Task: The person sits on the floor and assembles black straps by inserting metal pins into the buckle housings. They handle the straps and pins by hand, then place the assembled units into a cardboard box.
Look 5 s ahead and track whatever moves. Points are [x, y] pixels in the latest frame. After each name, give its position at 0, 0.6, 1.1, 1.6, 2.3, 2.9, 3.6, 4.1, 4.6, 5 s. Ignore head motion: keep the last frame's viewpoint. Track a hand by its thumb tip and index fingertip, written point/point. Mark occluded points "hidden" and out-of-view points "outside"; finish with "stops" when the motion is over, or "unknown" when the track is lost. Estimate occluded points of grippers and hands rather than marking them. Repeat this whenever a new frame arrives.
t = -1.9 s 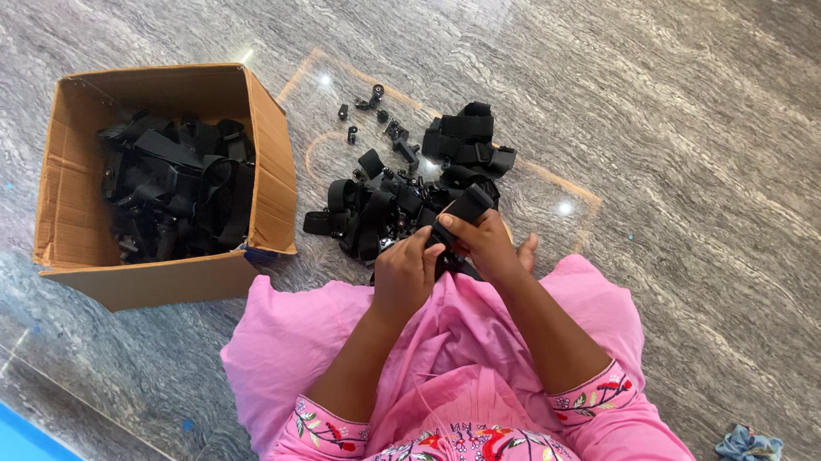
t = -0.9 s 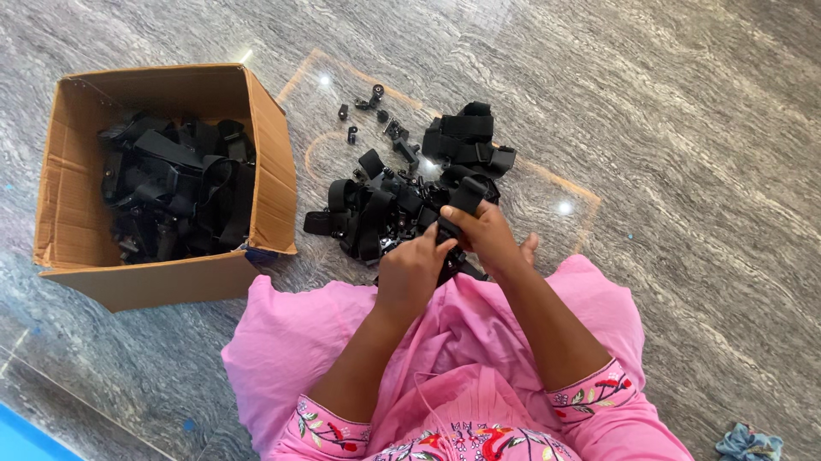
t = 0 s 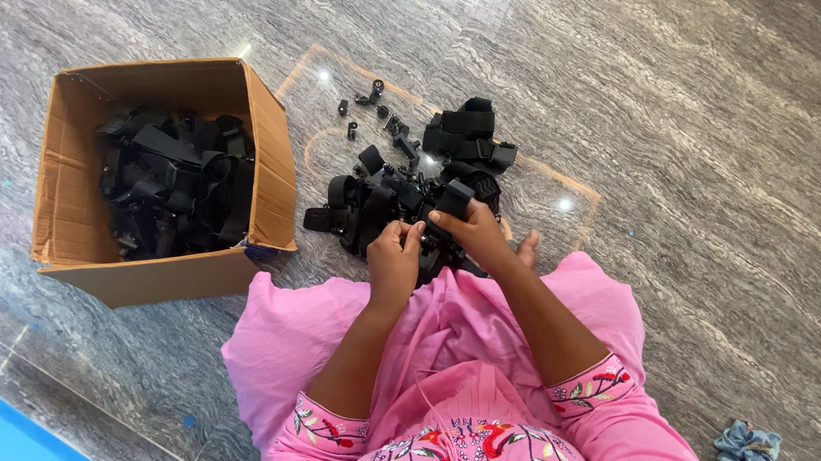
black strap with buckle housing: [439, 234] [440, 239] [425, 239] [402, 237] [405, 234] [415, 227] [409, 229] stops
metal pin: hidden hidden [464, 201] [419, 245] [415, 241] [424, 234] [426, 228] [424, 229] stops
left hand: [421, 222]/[416, 238] [420, 219]/[440, 233] [411, 217]/[425, 224] [384, 215]/[412, 210] [397, 222]/[407, 217] [410, 219]/[412, 210] [399, 214]/[405, 209] stops
right hand: [432, 213]/[437, 212] [437, 213]/[440, 213] [463, 206]/[459, 188] [432, 253]/[429, 237] [421, 251]/[420, 234] [430, 229]/[435, 217] [439, 235]/[439, 227] [432, 223]/[438, 238] [428, 222]/[436, 230] [425, 226]/[439, 231]

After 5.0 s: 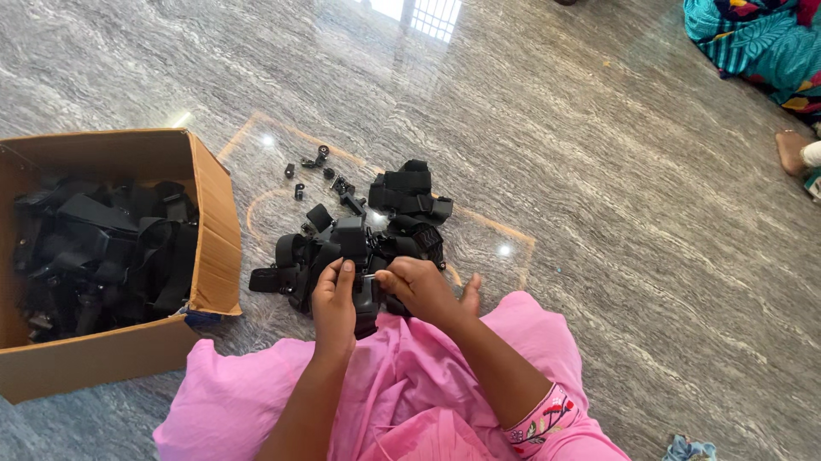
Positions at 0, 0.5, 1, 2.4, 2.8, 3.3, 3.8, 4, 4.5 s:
left hand: [346, 264]/[354, 259] [350, 263]/[357, 260] [349, 261]/[361, 264] [347, 260]/[368, 264] [343, 257]/[368, 260] [345, 258]/[365, 263] [352, 261]/[368, 264] [355, 260]/[367, 263] [356, 264]/[373, 269]
right hand: [377, 276]/[390, 280] [376, 272]/[383, 267] [378, 273]/[389, 275] [384, 282]/[386, 270] [384, 278]/[388, 263] [385, 272]/[394, 271] [385, 278]/[388, 272] stops

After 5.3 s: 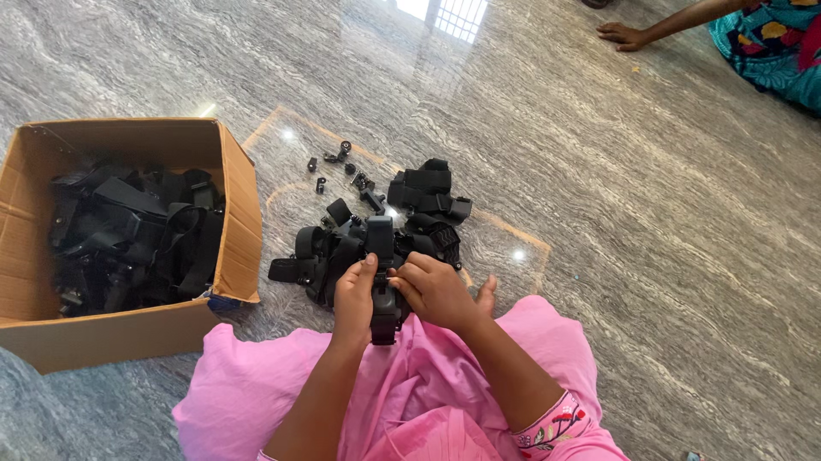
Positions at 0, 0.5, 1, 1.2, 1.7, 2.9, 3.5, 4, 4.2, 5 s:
black strap with buckle housing: [382, 279] [383, 281] [379, 276] [375, 275] [380, 274] [397, 274] [409, 276] [394, 255] [384, 260] [385, 272]
metal pin: [390, 279] [389, 278] [385, 271] [387, 265] [393, 253] hidden hidden [410, 231] [392, 239] [394, 269]
left hand: [369, 256]/[387, 267] [366, 256]/[388, 270] [363, 256]/[380, 261] [356, 253]/[372, 258] [362, 254]/[372, 250] [384, 258]/[374, 272] [394, 262]/[384, 267] [379, 255]/[372, 250] [370, 249]/[376, 246] [373, 254]/[387, 255]
right hand: [391, 283]/[397, 277] [391, 279]/[404, 279] [391, 271]/[399, 278] [387, 270]/[393, 264] [387, 274]/[382, 262] [397, 270]/[397, 254] [410, 265]/[410, 250] [411, 255]/[417, 228] [396, 267]/[397, 240] [392, 269]/[397, 262]

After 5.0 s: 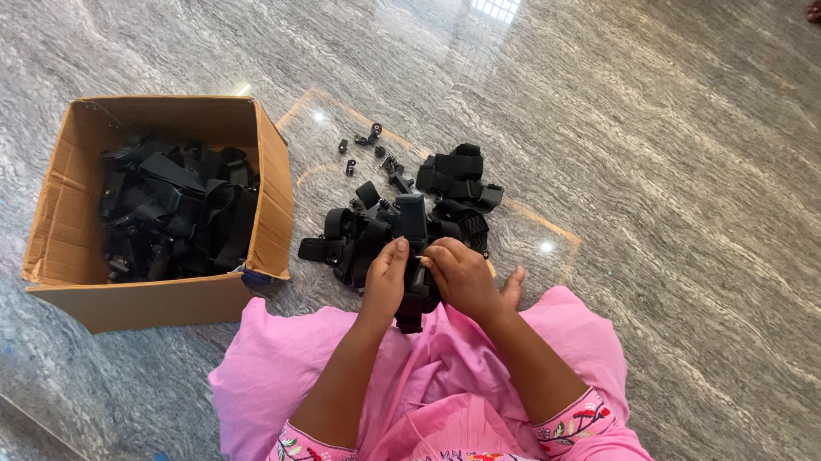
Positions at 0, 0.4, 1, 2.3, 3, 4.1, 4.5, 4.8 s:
left hand: [401, 243]/[415, 244] [409, 243]/[409, 235] [401, 242]/[413, 228] [420, 263]/[405, 220] [422, 264]/[407, 220] [415, 249]/[414, 226] [413, 247]/[413, 226] [410, 244]/[415, 228]

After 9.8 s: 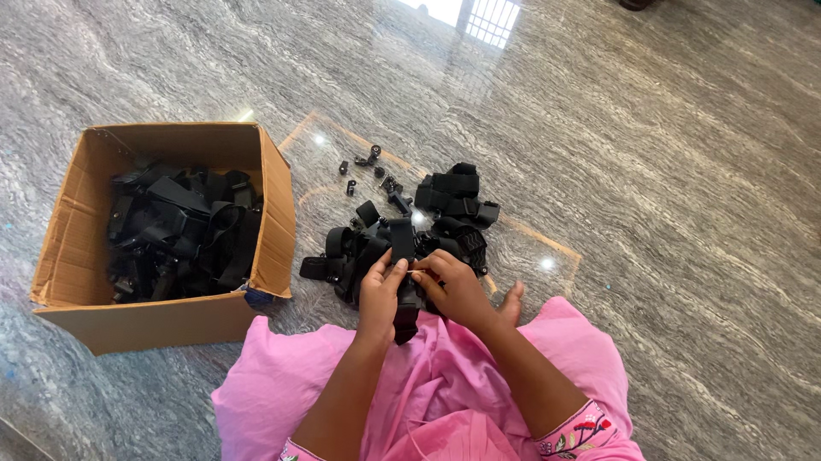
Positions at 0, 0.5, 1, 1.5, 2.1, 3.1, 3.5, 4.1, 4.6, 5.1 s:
black strap with buckle housing: [405, 280] [410, 272] [412, 271] [411, 270] [413, 270] [425, 276] [438, 289] [439, 293] [464, 317] [421, 306]
metal pin: [412, 271] [420, 264] [422, 267] [420, 265] [423, 267] [443, 281] [450, 286] [447, 291] [483, 312] [438, 299]
left hand: [401, 262]/[400, 247] [395, 256]/[405, 240] [400, 258]/[406, 235] [409, 260]/[411, 240] [413, 265]/[409, 239] [423, 276]/[434, 257] [433, 284]/[442, 283] [427, 288]/[433, 293] [443, 295]/[465, 302] [397, 285]/[415, 278]
right hand: [415, 275]/[417, 267] [424, 267]/[423, 262] [427, 263]/[431, 263] [424, 264]/[431, 259] [427, 265]/[430, 263] [439, 249]/[442, 225] [449, 233]/[448, 224] [441, 242]/[440, 234] [480, 241]/[450, 245] [444, 287]/[443, 285]

